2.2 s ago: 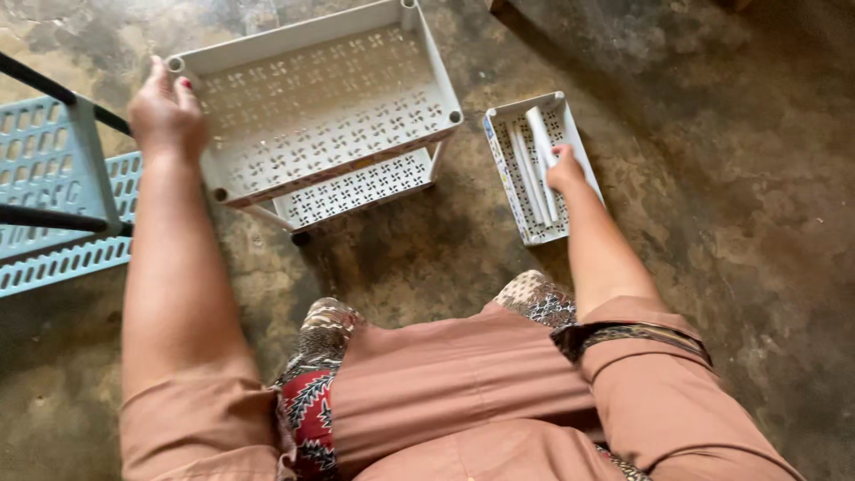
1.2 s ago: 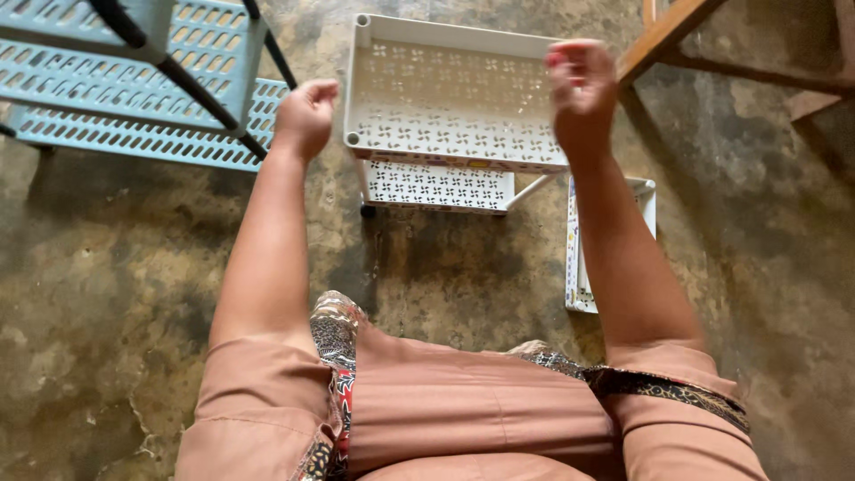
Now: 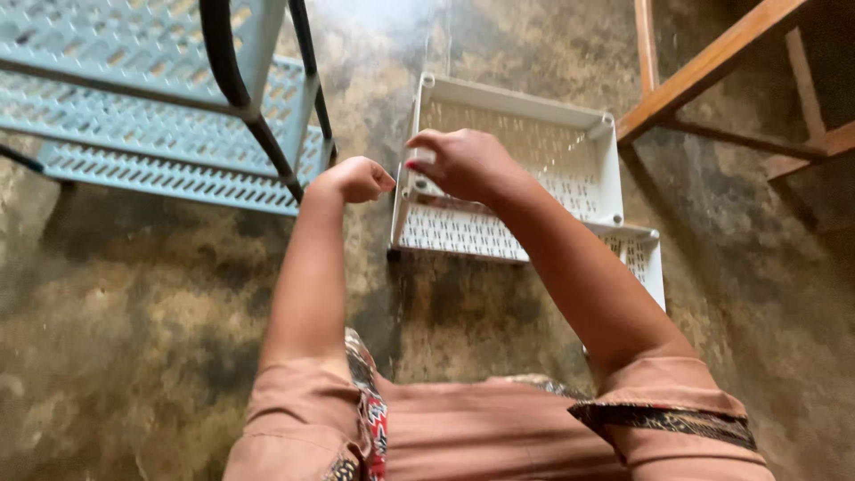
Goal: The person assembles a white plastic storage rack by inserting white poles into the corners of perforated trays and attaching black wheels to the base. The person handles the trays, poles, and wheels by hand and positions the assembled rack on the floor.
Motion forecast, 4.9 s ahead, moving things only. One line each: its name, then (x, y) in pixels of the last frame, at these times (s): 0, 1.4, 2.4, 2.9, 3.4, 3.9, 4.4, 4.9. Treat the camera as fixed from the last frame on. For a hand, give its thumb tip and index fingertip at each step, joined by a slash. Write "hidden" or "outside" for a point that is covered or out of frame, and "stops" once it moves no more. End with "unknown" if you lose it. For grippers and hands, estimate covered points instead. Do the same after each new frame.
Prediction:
white perforated tray with stickers: (518, 150) (496, 157) (458, 177) (493, 174) (494, 164) (493, 173) (488, 169) (501, 153)
left hand: (382, 186)/(392, 182) (541, 86)/(534, 78) (578, 135)/(557, 133) (619, 168)/(605, 160) (596, 257)/(564, 234) (593, 241)/(575, 229) (607, 246)/(587, 225) (615, 198)/(618, 198)
right hand: (415, 169)/(416, 152) (577, 156)/(577, 145) (550, 160)/(546, 155) (558, 186)/(543, 190) (525, 228)/(514, 230) (520, 224)/(511, 229) (617, 170)/(584, 172) (600, 169)/(588, 174)

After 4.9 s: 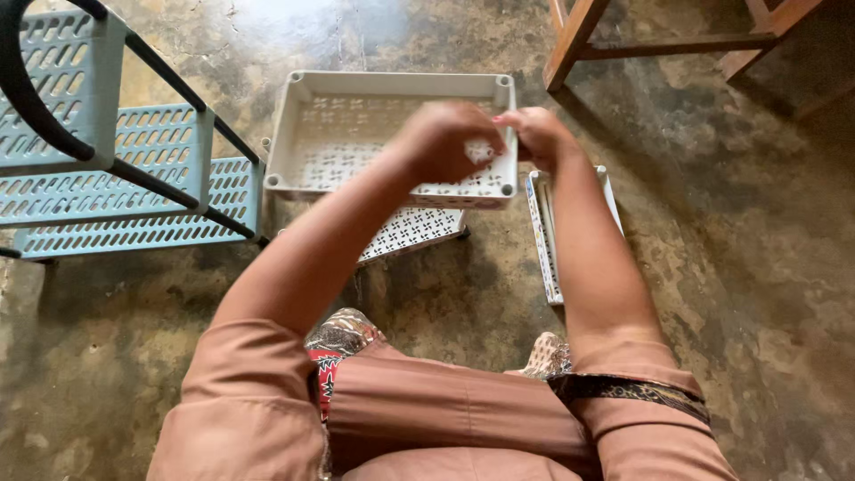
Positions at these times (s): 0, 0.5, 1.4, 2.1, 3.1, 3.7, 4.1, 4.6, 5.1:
white perforated tray with stickers: (391, 136) (550, 133) (602, 255) (600, 251) (600, 231) stops
white base tray with black wheels: (401, 230) (401, 230) (401, 230) (401, 230) (406, 233) (415, 215) (418, 216) (422, 210) (418, 203)
white plastic pole: (474, 221) (474, 221) (474, 221) (474, 221) (496, 209) (503, 212) (550, 151) (582, 225) hidden
left hand: (494, 151)/(498, 150) (446, 58)/(446, 80) (547, 272)/(550, 254) (555, 284)/(554, 265) (424, 275)/(434, 269) (434, 264)/(443, 263) (434, 266)/(440, 265) (429, 263)/(439, 259) (451, 263)/(449, 230)
right hand: (499, 120)/(494, 128) (670, 158)/(659, 166) (644, 321)/(638, 320) (629, 327)/(670, 327) (490, 198)/(493, 207) (507, 192)/(513, 217) (568, 133)/(568, 148) (583, 220)/(600, 194) (492, 154)/(514, 137)

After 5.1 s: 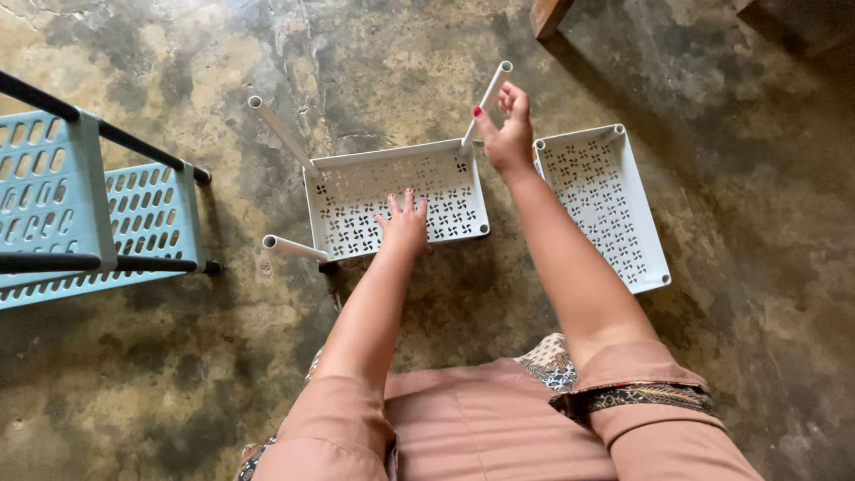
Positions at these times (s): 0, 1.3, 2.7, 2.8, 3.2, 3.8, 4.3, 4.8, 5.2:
white plastic pole: (485, 106) (599, 166) (620, 204) stops
white plastic pole: (297, 249) (297, 249) (307, 254) (303, 252) (367, 126) (584, 185) (576, 207) stops
white plastic pole: (285, 135) (285, 135) (285, 135) (285, 135) (285, 135) (285, 135) (285, 135) (287, 142) (271, 101)
left hand: (424, 241)/(419, 201) (421, 253)/(421, 210) (332, 266)/(326, 259) (333, 265)/(330, 262) (344, 260)/(329, 227) (357, 231)/(321, 197) (374, 248)/(320, 192) (373, 251)/(325, 191) (376, 251)/(332, 193)
right hand: (476, 114)/(502, 91) (595, 131)/(606, 128) (283, 241)/(312, 262) (277, 246)/(312, 264) (384, 117)/(379, 123) (580, 195)/(600, 170) (317, 152)/(336, 114) (294, 110)/(304, 136) (280, 45)/(303, 77)

